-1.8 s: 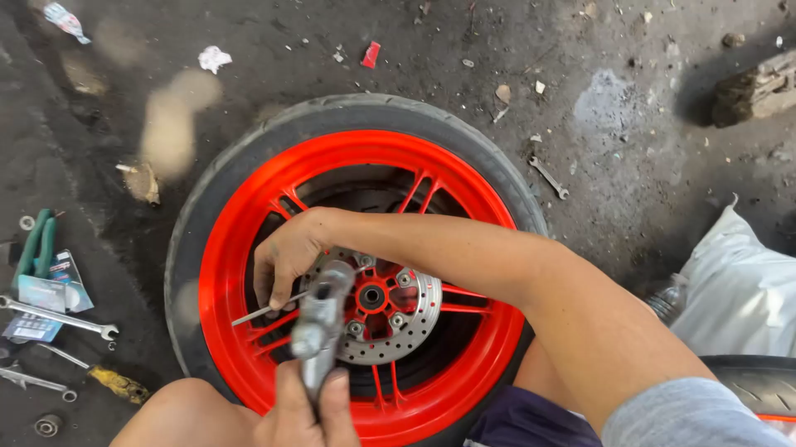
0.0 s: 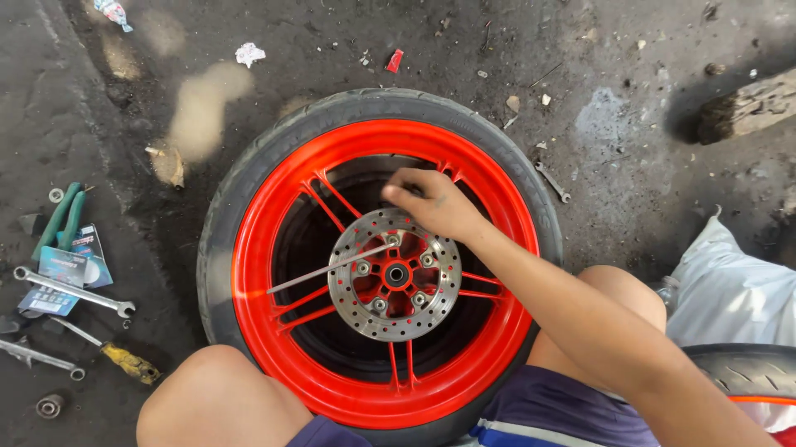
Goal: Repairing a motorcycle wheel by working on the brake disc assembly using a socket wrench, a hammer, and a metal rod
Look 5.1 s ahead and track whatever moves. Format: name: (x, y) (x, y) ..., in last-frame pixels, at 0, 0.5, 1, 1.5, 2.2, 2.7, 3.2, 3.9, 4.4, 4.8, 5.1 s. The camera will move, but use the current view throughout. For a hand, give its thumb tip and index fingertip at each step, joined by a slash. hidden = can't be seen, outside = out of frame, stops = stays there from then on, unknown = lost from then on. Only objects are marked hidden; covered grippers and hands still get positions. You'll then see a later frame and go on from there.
red motorcycle wheel with tire and brake disc: (396, 274) (396, 274) (393, 266) (370, 266) stops
long L-shaped metal rod (hex key): (333, 266) (333, 266) (333, 266) (333, 266) (317, 231) (322, 216) (329, 221) (331, 226) (333, 259) (341, 257) (347, 268)
right hand: (385, 194)/(383, 195) (436, 208)/(450, 200) (505, 201)/(555, 192) (509, 265)/(553, 277) (352, 186)/(357, 202) (351, 189)/(355, 213) (343, 211)/(363, 226) (347, 218)/(364, 230) (341, 237)/(365, 239) stops

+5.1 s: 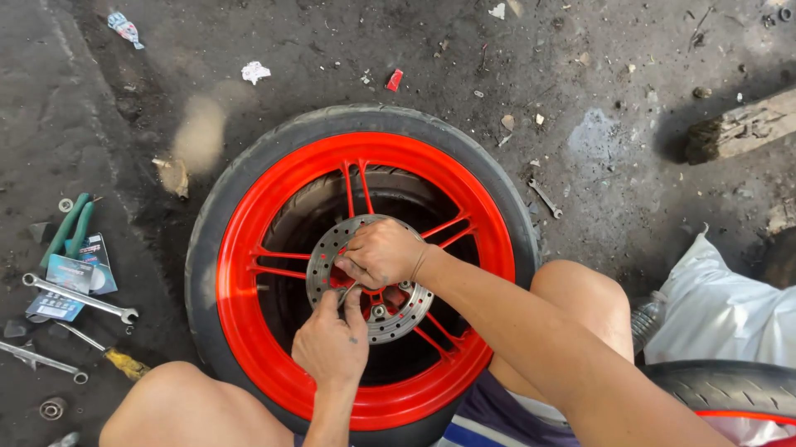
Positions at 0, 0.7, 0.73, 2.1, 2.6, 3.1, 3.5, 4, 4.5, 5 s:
long L-shaped metal rod (hex key): (345, 292) (354, 285) (356, 284) (397, 302) (421, 307) (419, 313) (442, 305) (436, 244) (416, 195) (415, 209)
left hand: (355, 291)/(341, 305) (361, 297)/(350, 316) (361, 297)/(351, 315) (400, 300)/(416, 332) (416, 291)/(442, 320) (417, 303)/(399, 280) (432, 283)/(409, 273) (418, 236)/(406, 242) (398, 217)/(399, 225) (391, 244)/(398, 245)
right hand: (338, 266)/(362, 266) (393, 248)/(394, 230) (392, 253)/(393, 232) (414, 227)/(411, 232) (477, 244)/(465, 266) (490, 319)/(468, 337) (519, 285)/(492, 309) (514, 179)/(490, 207) (404, 91)/(417, 129) (397, 152)/(424, 168)

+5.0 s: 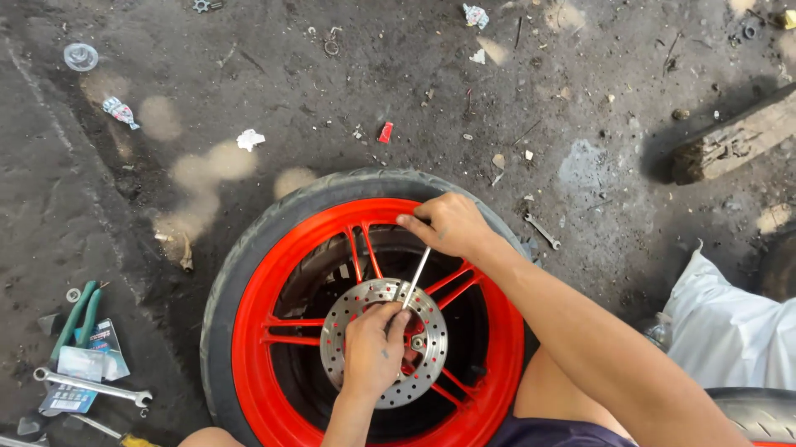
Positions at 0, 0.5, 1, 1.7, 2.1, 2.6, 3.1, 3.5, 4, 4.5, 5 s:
left hand: (403, 313)/(409, 310) (405, 315)/(410, 313) (407, 316)/(409, 316) (408, 317)/(407, 315) (406, 317)/(408, 312) (405, 315)/(405, 312) (403, 313)/(405, 313) (402, 308)/(405, 308) (406, 307)/(408, 305) (417, 280)/(429, 280) (426, 269)/(433, 275)
right hand: (400, 220)/(427, 229) (400, 229)/(426, 236) (403, 226)/(426, 231) (417, 217)/(434, 211) (439, 210)/(436, 219) (443, 207)/(443, 222) (441, 202)/(439, 211) (444, 202)/(440, 212) (443, 201)/(440, 207) (441, 214)/(444, 209) (464, 204)/(466, 219)

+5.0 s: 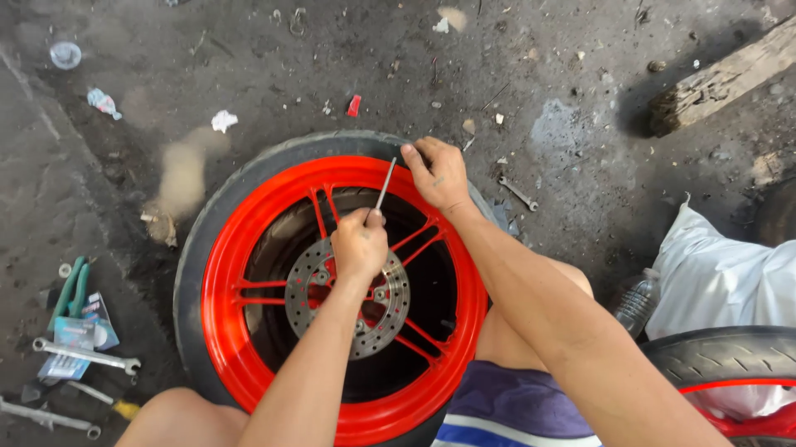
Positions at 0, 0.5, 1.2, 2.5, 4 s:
long L-shaped metal rod (hex key): (378, 207) (381, 204) (379, 195) (345, 259) (382, 237)
left hand: (377, 213)/(386, 220) (380, 212)/(388, 220) (384, 202)/(393, 209) (304, 296)/(301, 285) (230, 429)/(236, 431)
right hand: (406, 144)/(414, 162) (416, 136)/(415, 159) (416, 136)/(410, 154) (388, 247)/(392, 259) (391, 241)/(388, 244)

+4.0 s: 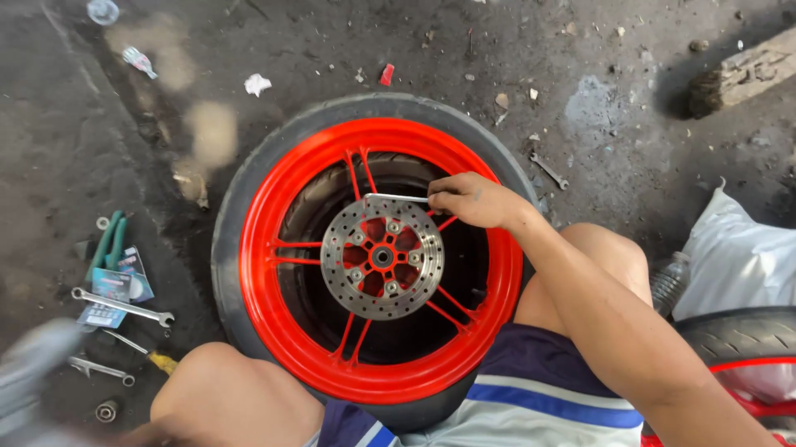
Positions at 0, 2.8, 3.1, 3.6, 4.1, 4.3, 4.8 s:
long L-shaped metal rod (hex key): (420, 200) (397, 222) (342, 267) (304, 263) (297, 252) (297, 253) (294, 226)
steel hammer with metal handle: (25, 379) hidden (126, 416) hidden hidden hidden hidden
left hand: (276, 375)/(280, 378) (30, 307)/(79, 272) (324, 284)/(326, 263) (339, 248)/(348, 242) (331, 244)/(342, 243) (331, 244)/(341, 245) (327, 238)/(333, 246)
right hand: (430, 203)/(425, 209) (405, 221)/(401, 217) (349, 280)/(352, 292) (377, 270)/(383, 267) (384, 243)/(382, 239) (385, 231)/(385, 227) (387, 222)/(385, 219)

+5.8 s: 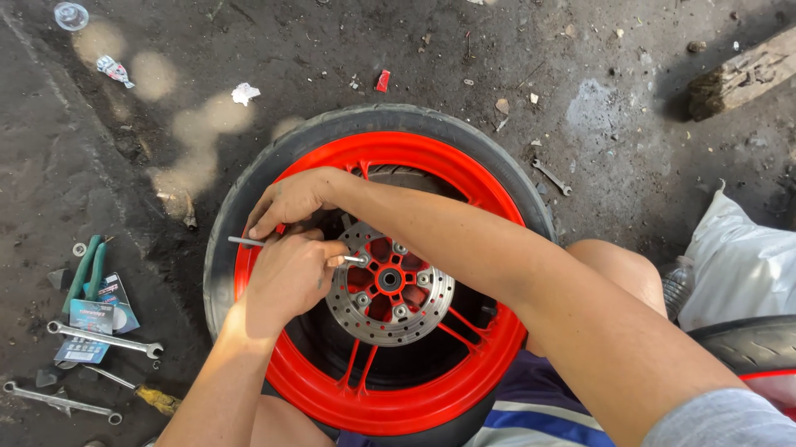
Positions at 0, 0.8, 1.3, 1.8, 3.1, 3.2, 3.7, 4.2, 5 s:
steel hammer with metal handle: hidden hidden hidden (341, 337) (353, 319) (355, 316) (355, 313) (355, 322) (74, 259)
right hand: (248, 239)/(246, 235) (253, 232)/(250, 238) (254, 232)/(250, 238) (261, 239)/(255, 249) (271, 238)/(259, 245) (270, 238)/(258, 244) (275, 237)/(262, 246) (278, 236)/(266, 244) (323, 245)/(319, 248)

